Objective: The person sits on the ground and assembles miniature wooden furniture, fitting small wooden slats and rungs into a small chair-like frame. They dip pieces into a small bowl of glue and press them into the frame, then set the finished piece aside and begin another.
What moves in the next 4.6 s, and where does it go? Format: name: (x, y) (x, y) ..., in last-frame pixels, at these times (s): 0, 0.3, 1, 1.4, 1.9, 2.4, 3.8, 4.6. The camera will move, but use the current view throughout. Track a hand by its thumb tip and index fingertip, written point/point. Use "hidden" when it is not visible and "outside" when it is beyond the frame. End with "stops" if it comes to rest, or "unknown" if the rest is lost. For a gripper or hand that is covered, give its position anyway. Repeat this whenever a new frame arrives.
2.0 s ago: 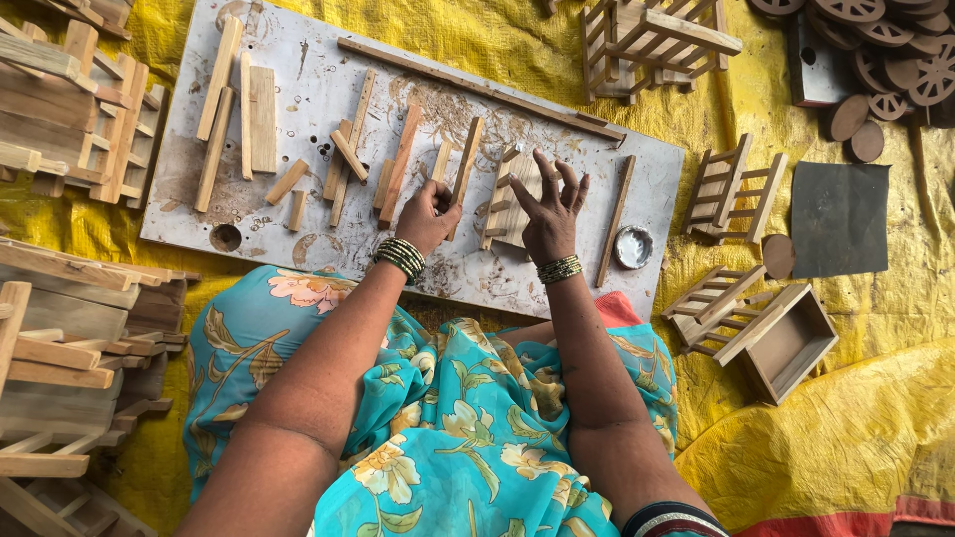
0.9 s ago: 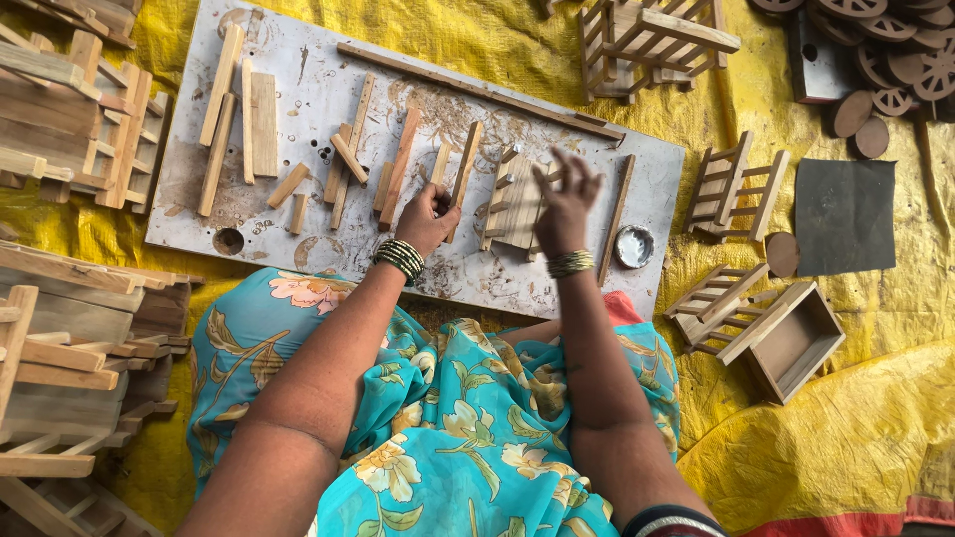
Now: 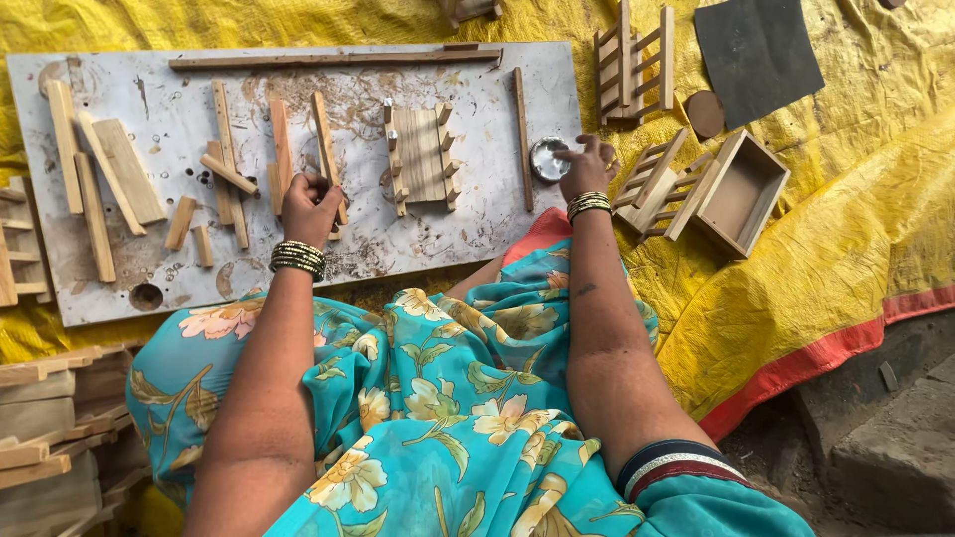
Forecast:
wooden slat, slightly darker: (328, 157) (336, 153) (355, 148) (358, 148) (356, 146) (364, 143) (631, 195) (457, 180)
left hand: (342, 179)/(330, 177) (351, 178)/(337, 176) (368, 175)/(356, 170) (370, 175)/(359, 172) (369, 174)/(358, 171) (380, 183)/(361, 177) (476, 300)/(475, 299) (454, 292)/(451, 273)
right hand: (572, 168)/(549, 146) (571, 152)/(556, 119) (454, 170)/(415, 162) (443, 183)/(414, 159) (442, 192)/(419, 157) (453, 156)/(459, 100) (623, 211)/(697, 160) (454, 190)/(491, 134)

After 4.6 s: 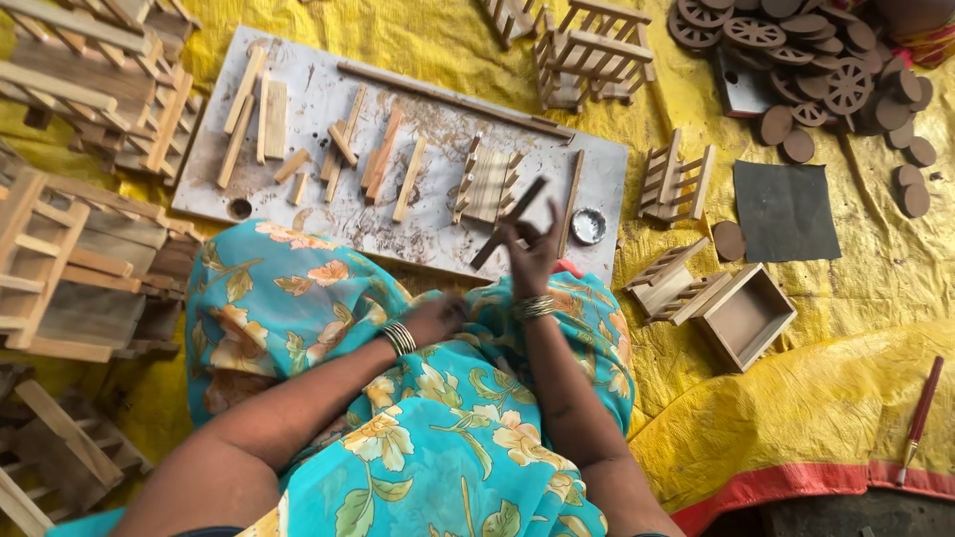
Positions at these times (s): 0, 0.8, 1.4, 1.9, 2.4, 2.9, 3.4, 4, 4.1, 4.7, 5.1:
wooden slat, slightly darker: (507, 222) (483, 223) (411, 176) (416, 182) (419, 183) (429, 185) (436, 183) stops
left hand: (470, 318)/(473, 303) (442, 265)/(441, 242) (411, 210)/(408, 191) (419, 216)/(417, 201) (421, 215)/(420, 199) (430, 213)/(425, 193) (437, 215)/(433, 198) stops
right hand: (503, 229)/(547, 196) (478, 227)/(515, 199) (619, 263)/(606, 233) (599, 257)/(591, 227) (622, 246)/(613, 218) (584, 244)/(589, 215) (510, 238)/(487, 221) (504, 251)/(480, 222) (503, 255)/(482, 219) (501, 253)/(480, 227) (501, 253)/(477, 227)

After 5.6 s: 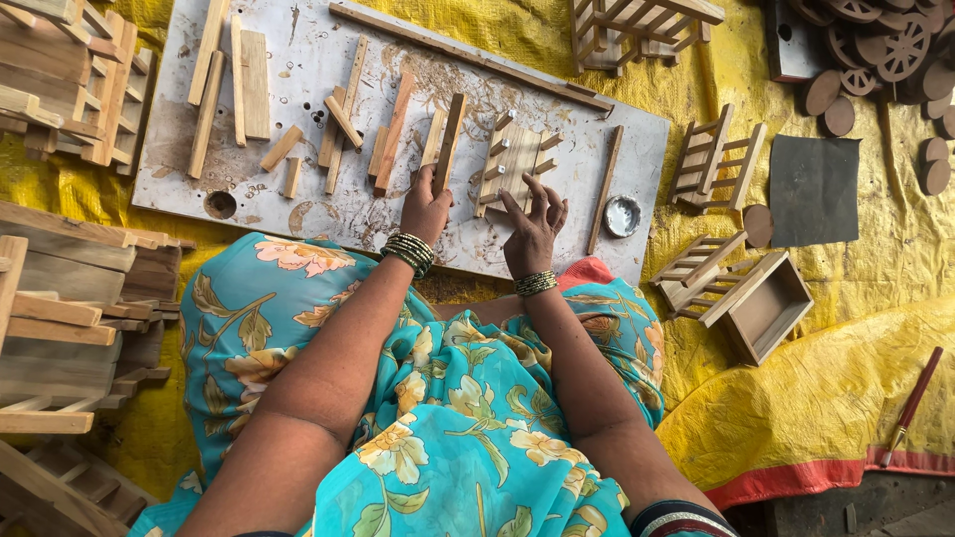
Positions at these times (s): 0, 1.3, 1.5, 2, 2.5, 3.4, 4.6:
wooden slat, slightly darker: (448, 146) (401, 178) (394, 181) (442, 126) (447, 131) (454, 141) (450, 139)
left hand: (449, 187)/(446, 168) (400, 208)/(385, 199) (391, 213)/(375, 205) (433, 176)/(419, 171) (443, 173)/(428, 166) stops
right hand: (519, 227)/(499, 195) (570, 168)/(585, 133) (566, 165)/(583, 129) (567, 163)/(583, 129) (567, 165)/(583, 132) (563, 166)/(579, 133) (555, 171)/(568, 139)

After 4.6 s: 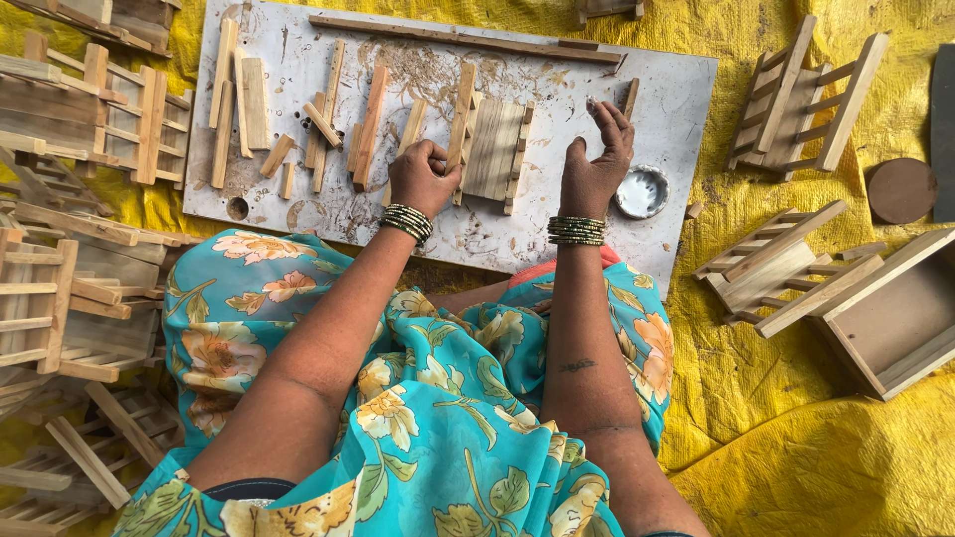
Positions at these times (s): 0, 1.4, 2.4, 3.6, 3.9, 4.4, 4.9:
wooden slat, slightly darker: (460, 124) (460, 125) (463, 127) (522, 149) stops
left hand: (462, 165)/(446, 158) (464, 166)/(447, 158) (465, 166)/(446, 160) (493, 135)/(497, 102) (498, 139)/(505, 105) (497, 144)/(508, 107) (507, 144)/(513, 107)
right hand: (581, 144)/(588, 104) (579, 143)/(585, 103) (575, 144)/(582, 104) (540, 149)/(572, 106) (536, 148)/(561, 112) (534, 148)/(555, 115) (531, 150)/(553, 115)

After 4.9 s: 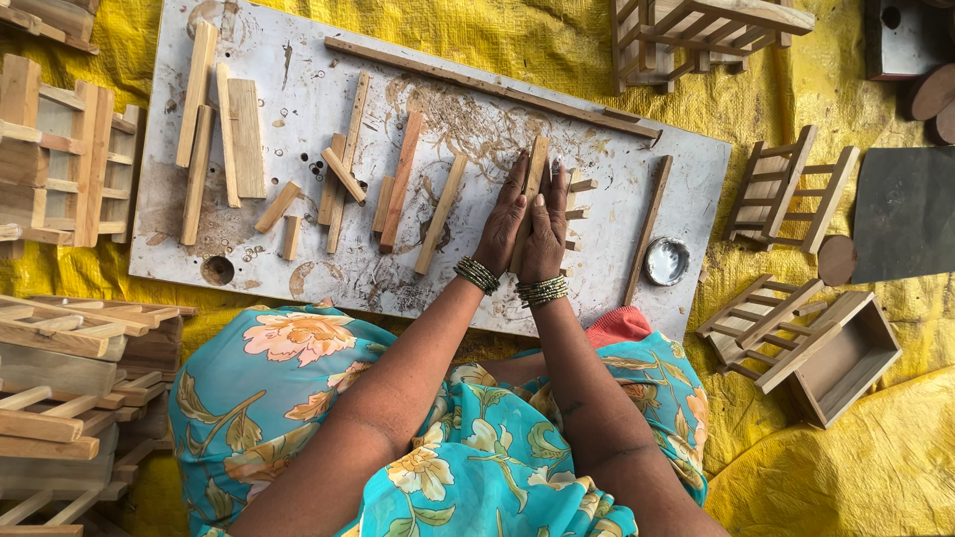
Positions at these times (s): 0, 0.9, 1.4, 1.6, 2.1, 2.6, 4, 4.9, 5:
pale wooden slat: (440, 213) (440, 213) (440, 213) (440, 213) (440, 213) (440, 213) (443, 198) (458, 300) (442, 287)
right hand: (540, 199)/(560, 166) (538, 197)/(561, 162) (536, 197)/(566, 161) (535, 197)/(566, 161) (532, 195)/(566, 160) (530, 232)/(568, 166) (631, 223)/(671, 161) (717, 279)/(683, 229) (714, 267)/(692, 223)

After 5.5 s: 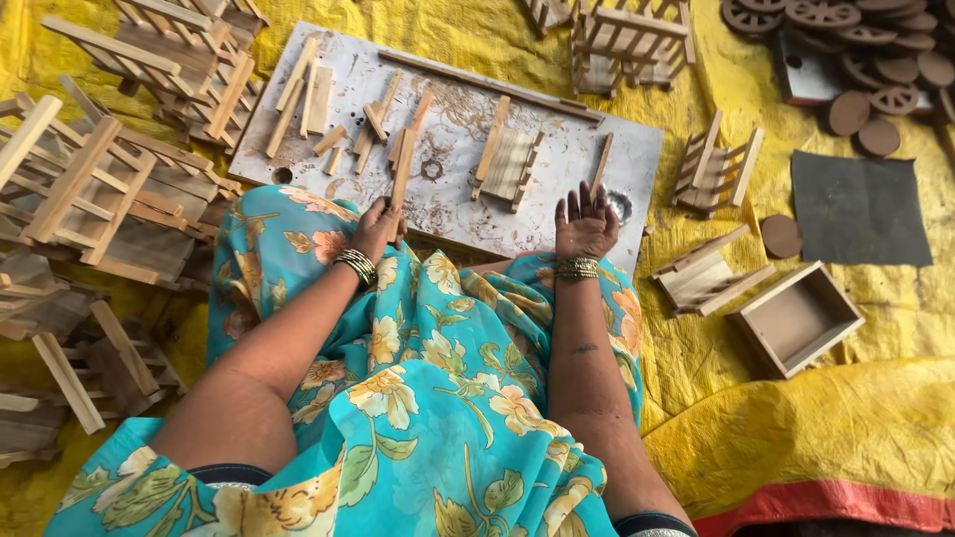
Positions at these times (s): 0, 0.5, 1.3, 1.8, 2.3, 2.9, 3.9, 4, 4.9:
pale wooden slat: (400, 179) (423, 213) (391, 130) (421, 153) (442, 163) (448, 160) (451, 179) stops
left hand: (406, 192)/(416, 197) (428, 215)/(429, 220) (392, 157)/(401, 161) (419, 171)/(426, 178) (437, 181)/(445, 189) (444, 177)/(449, 185) (439, 203)/(444, 209) stops
right hand: (620, 195)/(607, 173) (610, 194)/(600, 172) (657, 220)/(670, 189) (627, 255)/(631, 224) (630, 255)/(630, 226) (630, 226)/(642, 192) (584, 187)/(563, 159) stops

